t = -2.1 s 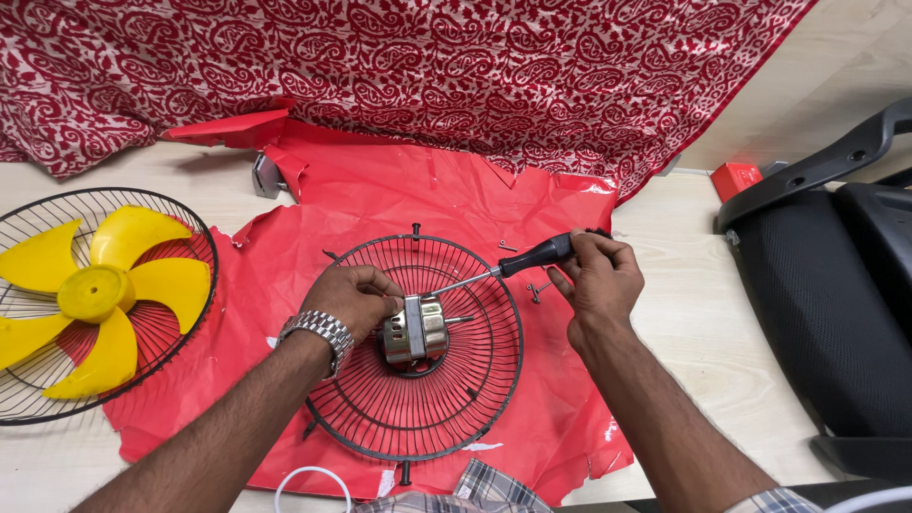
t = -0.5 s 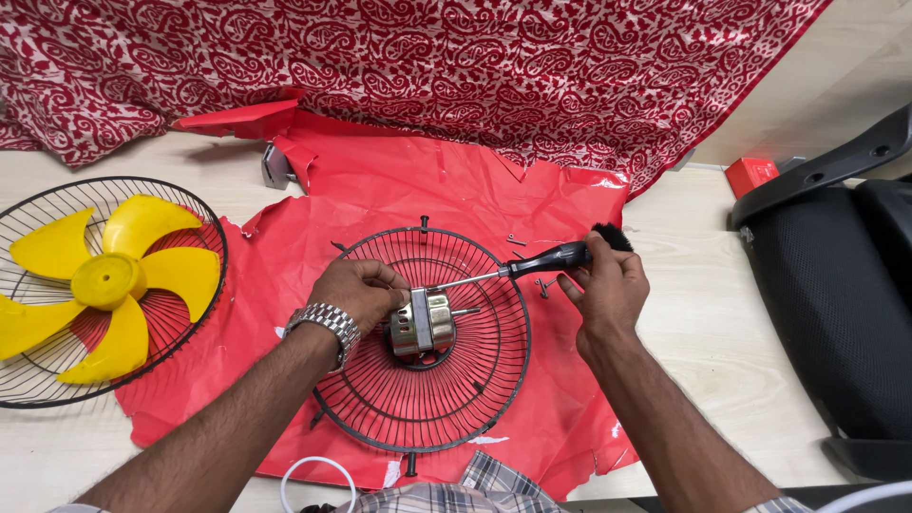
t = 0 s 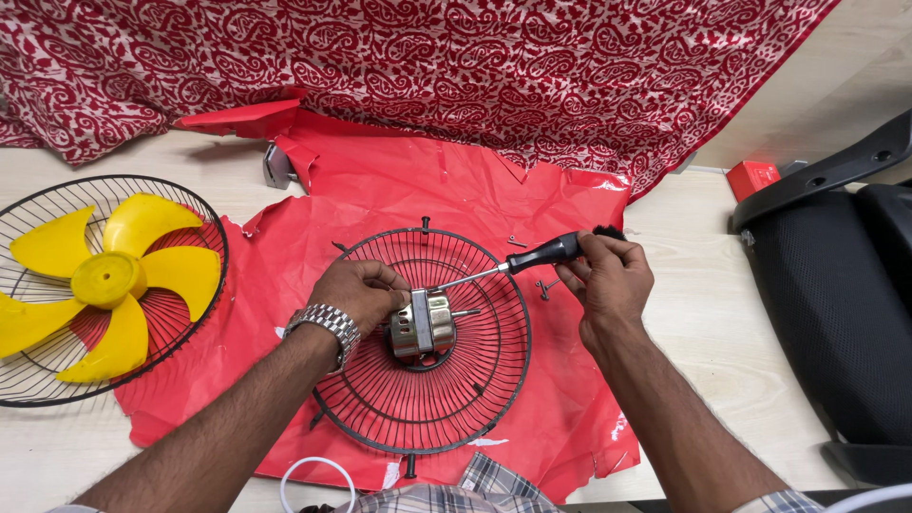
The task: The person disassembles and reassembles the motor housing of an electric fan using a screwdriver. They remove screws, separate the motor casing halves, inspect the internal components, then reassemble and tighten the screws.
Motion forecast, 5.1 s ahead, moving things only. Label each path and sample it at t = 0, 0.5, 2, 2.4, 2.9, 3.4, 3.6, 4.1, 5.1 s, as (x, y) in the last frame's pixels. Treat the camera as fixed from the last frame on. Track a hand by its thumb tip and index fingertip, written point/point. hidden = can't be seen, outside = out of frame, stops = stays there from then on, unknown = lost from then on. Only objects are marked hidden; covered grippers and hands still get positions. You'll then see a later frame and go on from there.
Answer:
right hand: (585, 232)/(597, 239) (587, 225)/(595, 239) (570, 230)/(575, 214) (572, 224)/(569, 215) (572, 235)/(577, 211) (572, 236)/(572, 211) (565, 232)/(568, 217) (564, 231)/(576, 213) (566, 226)/(576, 209)

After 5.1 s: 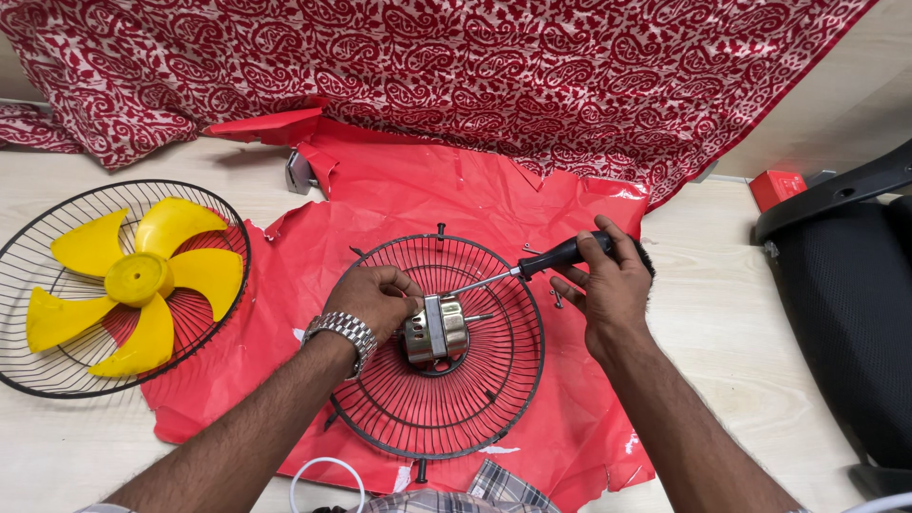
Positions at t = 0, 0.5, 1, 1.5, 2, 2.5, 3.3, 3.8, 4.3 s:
black-handled screwdriver: (530, 266) (530, 267) (529, 269) (529, 268) (530, 271) (530, 272) (533, 335) (517, 349) (514, 354)
left hand: (415, 305)/(415, 301) (416, 306)/(414, 303) (416, 306)/(415, 302) (415, 307)/(415, 302) (417, 307)/(417, 302) (417, 308)/(416, 302) (452, 296)/(421, 303) (447, 324)/(426, 289) (451, 332)/(430, 288)
right hand: (586, 238)/(597, 221) (592, 236)/(594, 223) (587, 241)/(596, 222) (587, 240)/(593, 214) (589, 247)/(591, 224) (587, 244)/(586, 232) (548, 358)/(543, 337) (527, 364)/(528, 367) (525, 371)/(518, 382)

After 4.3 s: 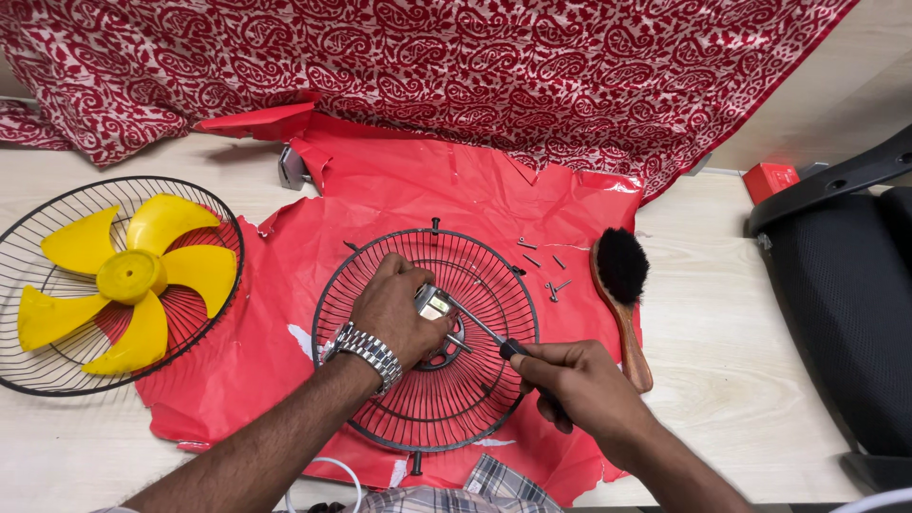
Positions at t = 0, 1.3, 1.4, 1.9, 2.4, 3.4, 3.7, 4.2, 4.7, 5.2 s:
right hand: (520, 364)/(514, 375) (498, 367)/(502, 342) (498, 364)/(502, 335) (512, 359)/(506, 325) (502, 373)/(508, 355) (510, 373)/(523, 337) (504, 354)/(506, 344) (507, 358)/(512, 332) (512, 379)/(519, 336) (512, 370)/(513, 328)

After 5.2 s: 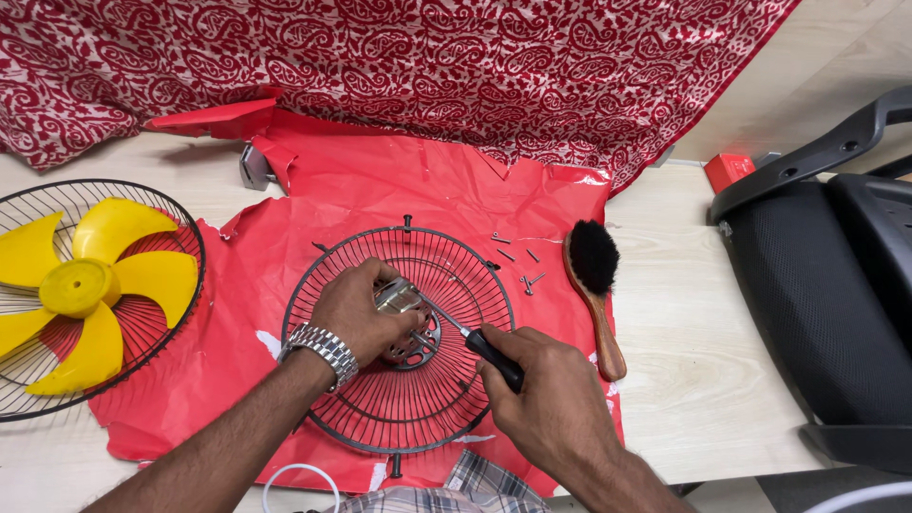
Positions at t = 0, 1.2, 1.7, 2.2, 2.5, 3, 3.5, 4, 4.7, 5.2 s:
black-handled screwdriver: (475, 339) (462, 335) (461, 332) (465, 335) (459, 331) (459, 328) (462, 331) (460, 323) stops
silver metal fan motor: (398, 309) (387, 300) (387, 299) (388, 301) (385, 298) (383, 300) stops
left hand: (419, 322)/(390, 284) (405, 310)/(383, 275) (405, 308)/(383, 271) (407, 310)/(386, 274) (407, 306)/(384, 275) (405, 308)/(382, 275) (403, 308)/(379, 273) (402, 306)/(379, 269) (400, 306)/(372, 266) (395, 308)/(370, 268)
right hand: (487, 367)/(487, 325) (463, 354)/(473, 343) (470, 350)/(475, 342) (470, 355)/(478, 339) (465, 362)/(483, 325) (472, 346)/(477, 331) (466, 356)/(485, 327) (470, 333)/(471, 343) (470, 348)/(478, 322) (465, 358)/(481, 320)

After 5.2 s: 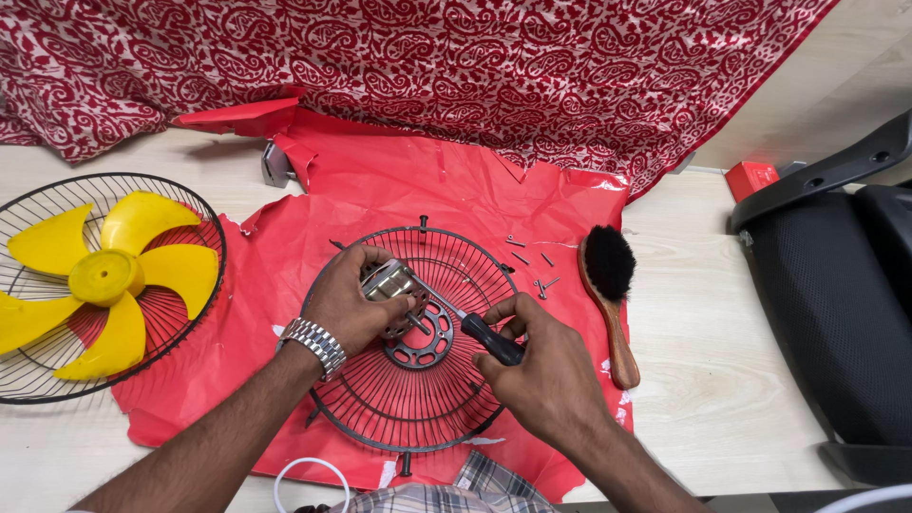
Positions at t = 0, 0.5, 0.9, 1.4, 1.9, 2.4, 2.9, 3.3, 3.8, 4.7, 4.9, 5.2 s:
black-handled screwdriver: (470, 323) (471, 330) (475, 319) (462, 323) (464, 312) (454, 316) (447, 315) (440, 312) (438, 303) (436, 298) (435, 300) (441, 308)
silver metal fan motor: (392, 294) (394, 294) (390, 296) (387, 295) (386, 293) (379, 290) (373, 294) (368, 292) stops
left hand: (410, 305)/(386, 264) (410, 308)/(388, 264) (408, 306)/(386, 264) (405, 301)/(389, 264) (405, 298)/(383, 259) (398, 296)/(373, 257) (393, 298)/(373, 258) (387, 293)/(362, 256) stops
right hand: (479, 357)/(495, 319) (483, 341)/(483, 347) (490, 345)/(491, 311) (476, 330)/(478, 329) (475, 337)/(482, 308) (467, 347)/(480, 305) (461, 334)/(469, 321) (446, 339)/(464, 321) (453, 314)/(459, 319) (454, 322)/(460, 306) (451, 311)/(457, 311) (458, 335)/(467, 294)

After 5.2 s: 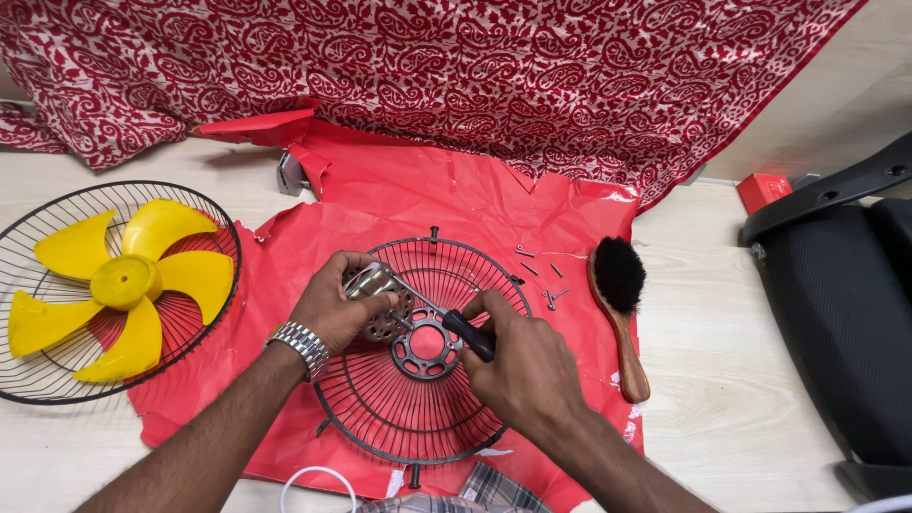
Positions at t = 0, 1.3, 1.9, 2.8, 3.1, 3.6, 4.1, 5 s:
black-handled screwdriver: (450, 321) (447, 318) (578, 273) hidden hidden (588, 304) stops
long silver screw: (524, 254) (524, 254) (524, 254) (524, 254) (527, 252) (481, 265) (414, 284) hidden
left hand: (394, 302)/(372, 265) (391, 300)/(373, 264) (396, 300)/(371, 265) (399, 304)/(367, 268) (366, 274)/(372, 272) (371, 331)/(351, 257) (402, 329)/(335, 257) (405, 322)/(376, 285)
right hand: (467, 349)/(476, 307) (458, 328)/(460, 337) (584, 290)/(584, 290) (547, 256)/(551, 244) (535, 263)/(536, 257) (489, 269)/(491, 266) (429, 290)/(423, 284) (428, 298)/(425, 293)

